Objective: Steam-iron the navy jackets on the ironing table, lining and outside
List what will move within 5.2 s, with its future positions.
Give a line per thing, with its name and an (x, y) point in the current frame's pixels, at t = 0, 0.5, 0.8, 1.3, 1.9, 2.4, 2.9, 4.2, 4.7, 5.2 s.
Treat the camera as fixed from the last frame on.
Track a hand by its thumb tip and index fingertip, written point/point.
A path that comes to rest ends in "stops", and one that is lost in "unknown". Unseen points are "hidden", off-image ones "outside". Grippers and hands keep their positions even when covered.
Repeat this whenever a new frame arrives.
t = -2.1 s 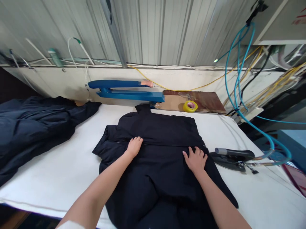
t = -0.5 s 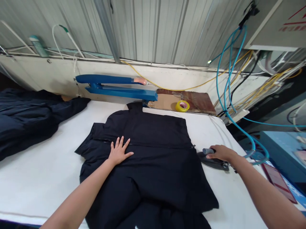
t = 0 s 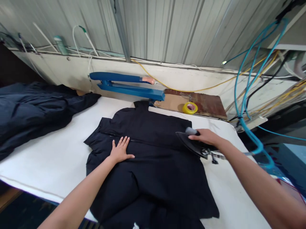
navy jacket: (148, 165) (148, 165) (148, 165) (148, 165) (148, 165) (148, 165) (148, 165) (148, 159) (142, 162) (143, 163)
black steam iron: (195, 143) (175, 142) (194, 161) (167, 143) (144, 138) (188, 130) (159, 116) (142, 154) (123, 140) (174, 187)
left hand: (134, 155)/(130, 137) (132, 156)/(127, 137) (133, 156)/(128, 137) (133, 157)/(127, 136) (112, 130)/(114, 124) (113, 132)/(114, 126) (111, 131)/(112, 124) (94, 137)/(93, 140) stops
right hand: (189, 137)/(193, 137) (167, 139)/(170, 134) (188, 162)/(190, 155) (157, 140)/(164, 137) (138, 136)/(143, 133) (183, 122)/(189, 124) (154, 109)/(160, 112) (143, 159)/(147, 153) (121, 142)/(128, 137) (171, 191)/(174, 179)

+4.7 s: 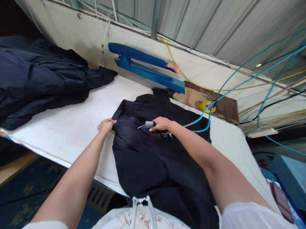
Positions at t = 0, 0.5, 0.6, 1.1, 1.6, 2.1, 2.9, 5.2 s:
navy jacket: (158, 151) (161, 153) (162, 152) (167, 161) (167, 161) (167, 161) (167, 161) (176, 147)
black steam iron: (156, 131) (203, 180) (208, 185) (207, 183) (208, 163) (138, 146) (165, 131) (231, 159)
left hand: (116, 121)/(114, 124) (117, 121)/(114, 123) (120, 121)/(115, 120) (139, 171)/(133, 148) (139, 171)/(128, 150) (90, 158)/(86, 148) (118, 157)/(123, 150) (145, 137)/(148, 127)
right hand: (150, 131)/(153, 127) (200, 185)/(198, 174) (208, 189)/(207, 179) (207, 191)/(205, 181) (202, 156)/(205, 155) (122, 150)/(131, 140) (156, 125)/(162, 124) unknown

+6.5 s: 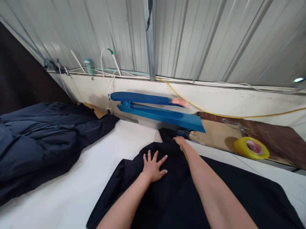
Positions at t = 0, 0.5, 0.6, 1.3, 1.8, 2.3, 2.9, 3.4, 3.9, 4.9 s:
navy jacket: (179, 194) (197, 221) outside outside outside outside hidden hidden hidden hidden
left hand: (167, 171)/(165, 155) (161, 173)/(160, 162) unknown

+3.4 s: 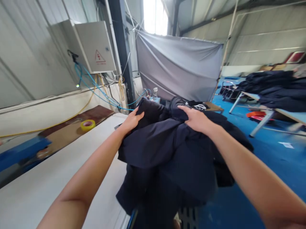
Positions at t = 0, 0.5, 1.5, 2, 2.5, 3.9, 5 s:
navy jacket: (170, 153) (196, 132) (199, 131) (201, 132) (204, 141) (202, 140) (205, 138)
right hand: (186, 121)/(179, 107) (216, 124)/(217, 119) (208, 123)/(208, 124) (198, 122)/(195, 122) (237, 136)/(237, 139) unknown

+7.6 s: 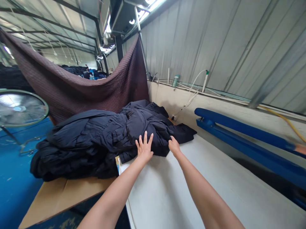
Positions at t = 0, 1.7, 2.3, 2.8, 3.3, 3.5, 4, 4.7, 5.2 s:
navy jacket with black fleece lining: (146, 127) outside outside outside outside outside outside outside hidden
left hand: (151, 152)/(152, 135) (220, 198)/(219, 195) outside outside outside outside outside/(214, 211) outside (266, 193)/(262, 179)

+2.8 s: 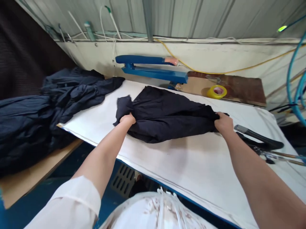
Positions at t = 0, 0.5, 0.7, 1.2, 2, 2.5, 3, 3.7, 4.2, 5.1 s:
black steam iron: (256, 142) (256, 142) (256, 142) (256, 142) (256, 142) (256, 142) (256, 142) (256, 142) (256, 142) (258, 159)
navy jacket with black fleece lining: (165, 116) (166, 119) (164, 119) (163, 123) (164, 121) (186, 87) (171, 114) (171, 117) stops
left hand: (135, 121)/(130, 113) (141, 127)/(147, 121) (136, 132)/(142, 115) (132, 122)/(133, 108) (128, 123)/(131, 117) (136, 81)/(135, 76) (130, 104)/(131, 106) (130, 113)/(131, 111) (185, 139)/(189, 138) (193, 146)/(195, 138)

